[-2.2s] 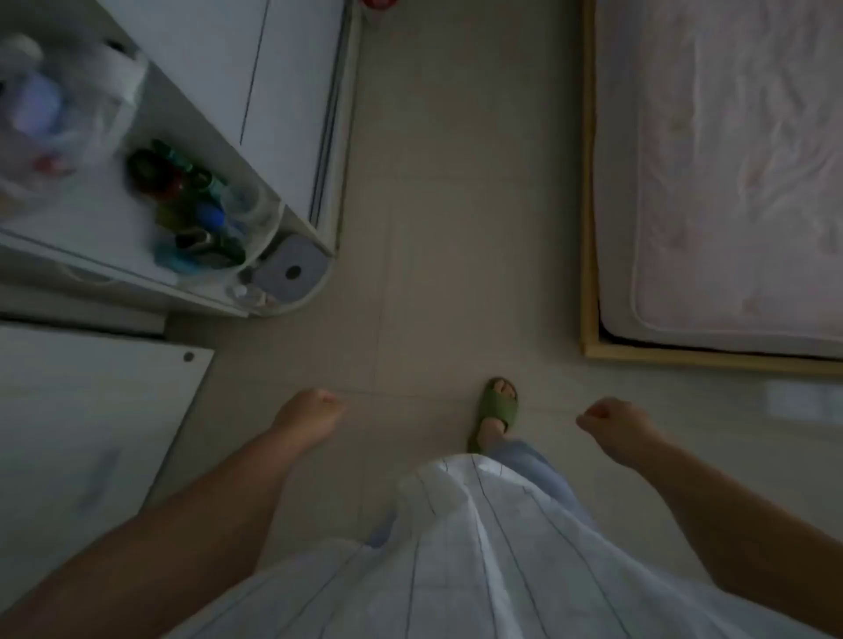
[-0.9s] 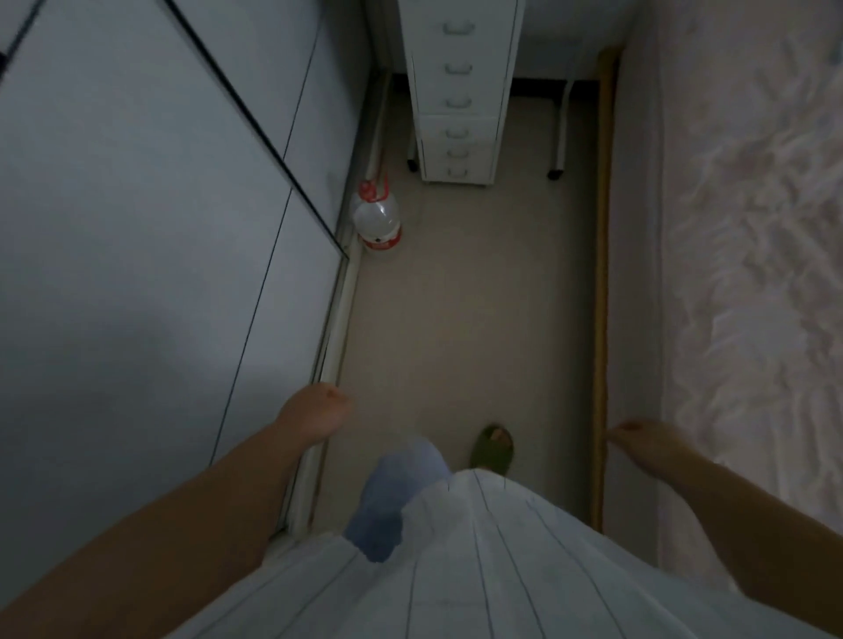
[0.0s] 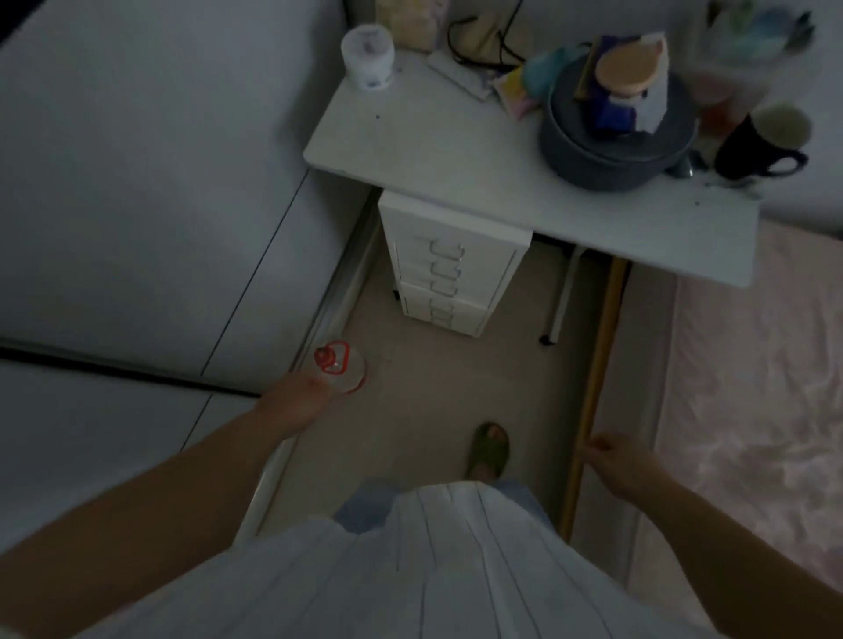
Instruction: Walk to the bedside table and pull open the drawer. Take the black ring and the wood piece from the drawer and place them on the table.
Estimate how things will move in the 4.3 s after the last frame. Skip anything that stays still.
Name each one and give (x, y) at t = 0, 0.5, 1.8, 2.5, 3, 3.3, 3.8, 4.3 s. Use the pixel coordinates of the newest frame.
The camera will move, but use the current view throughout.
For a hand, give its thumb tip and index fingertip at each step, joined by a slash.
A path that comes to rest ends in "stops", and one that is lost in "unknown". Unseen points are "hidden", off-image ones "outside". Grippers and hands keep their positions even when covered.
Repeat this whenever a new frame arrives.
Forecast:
white drawer with metal handle: (448, 244) (448, 244) (438, 244) (444, 262) (435, 281) (433, 289) (431, 295) (429, 297)
left hand: (348, 381)/(321, 400) (367, 326)/(363, 341) (434, 227)/(446, 229) (418, 258)/(430, 274) (401, 305)/(412, 315) (395, 317)/(408, 329) (392, 328)/(404, 339) (389, 334)/(402, 343)
right hand: (579, 444)/(581, 451) (553, 244)/(550, 251) (502, 208)/(481, 183) (502, 209)/(480, 184) (503, 217)/(485, 192) (501, 222)/(485, 194) (503, 221)/(486, 194) (481, 233)/(467, 207)

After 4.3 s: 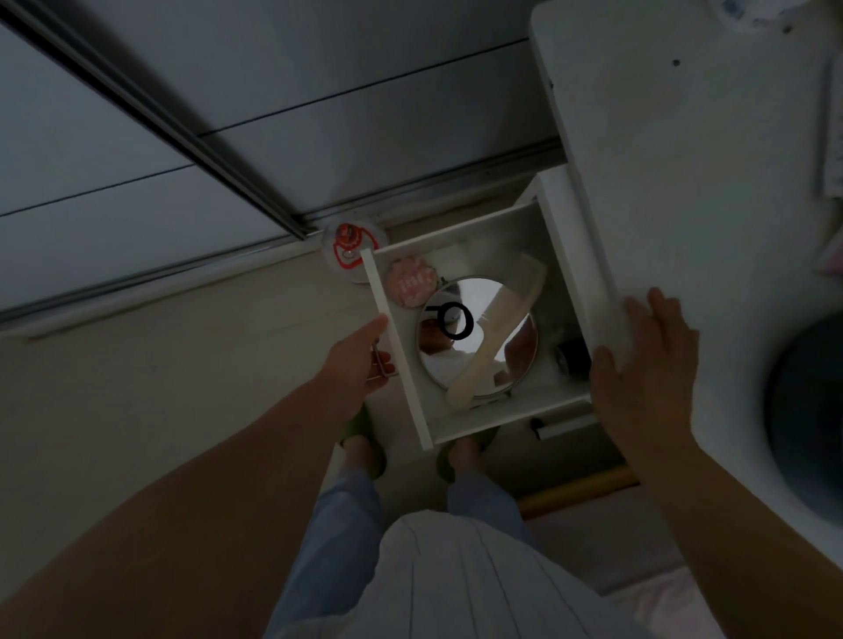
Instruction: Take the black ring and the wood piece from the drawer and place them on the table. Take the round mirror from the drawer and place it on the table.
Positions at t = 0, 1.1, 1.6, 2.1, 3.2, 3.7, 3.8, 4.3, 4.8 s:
black ring hair tie: (454, 320) (455, 302) (619, 147) (626, 129) stops
light wooden comb: (497, 332) (497, 332) (497, 332) (497, 332) (497, 328) (661, 202) (704, 174) (680, 164) (673, 166)
left hand: (388, 318)/(389, 341) (381, 309)/(387, 303) (378, 312)/(388, 310) (377, 314)/(386, 312) (379, 308)/(380, 302) (380, 314)/(389, 324) stops
right hand: (603, 349)/(630, 302) (467, 287)/(474, 298) (635, 148)/(655, 166) (638, 121)/(641, 139) (491, 334)/(484, 348) (646, 202)/(648, 215) (680, 180)/(687, 188) (669, 167)/(684, 172) (670, 176)/(680, 169)

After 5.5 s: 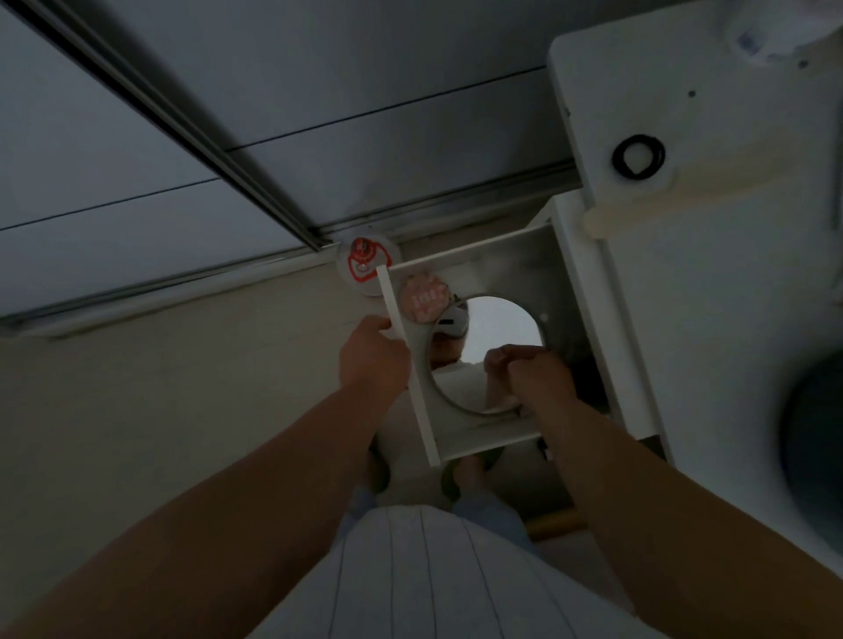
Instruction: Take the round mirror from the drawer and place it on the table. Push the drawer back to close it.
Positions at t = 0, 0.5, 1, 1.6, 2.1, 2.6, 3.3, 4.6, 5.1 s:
round mirror: (489, 354) (481, 356) (473, 350) (513, 352) (617, 340) (714, 303) (712, 310) (722, 299) (721, 300)
left hand: (395, 336)/(394, 322) (394, 335)/(391, 320) (395, 335)/(394, 319) (425, 322)/(435, 306) (521, 305)/(541, 337) (644, 247)/(631, 263) (639, 274)/(651, 304) (657, 271)/(655, 291) (562, 294)/(566, 301)
right hand: (518, 366)/(509, 366) (501, 365)/(503, 365) (518, 363)/(516, 362) (565, 374)/(564, 368) (694, 375)/(697, 369) (761, 352)/(771, 363) (754, 327)/(775, 341) (759, 352)/(792, 357) (736, 395)/(760, 371)

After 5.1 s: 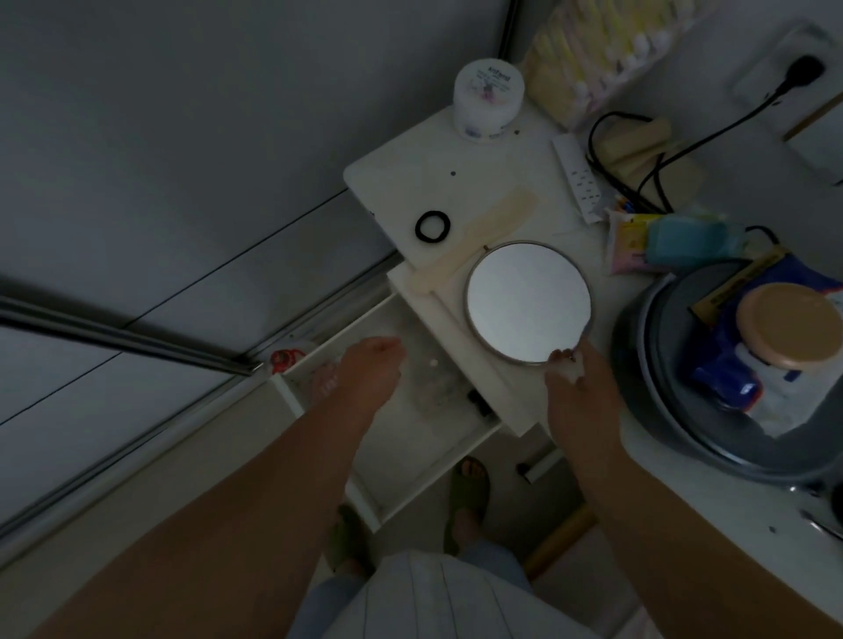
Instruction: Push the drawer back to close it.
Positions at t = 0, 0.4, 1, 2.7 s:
white drawer with metal handle: (393, 406) (391, 403) (392, 395) (448, 368)
left hand: (405, 344)/(415, 347) (281, 413)/(288, 410) (308, 418)/(313, 414) (430, 310)/(437, 320)
right hand: (550, 369)/(567, 343) (416, 510)/(416, 514) (381, 502)/(362, 496) (503, 411)/(486, 409)

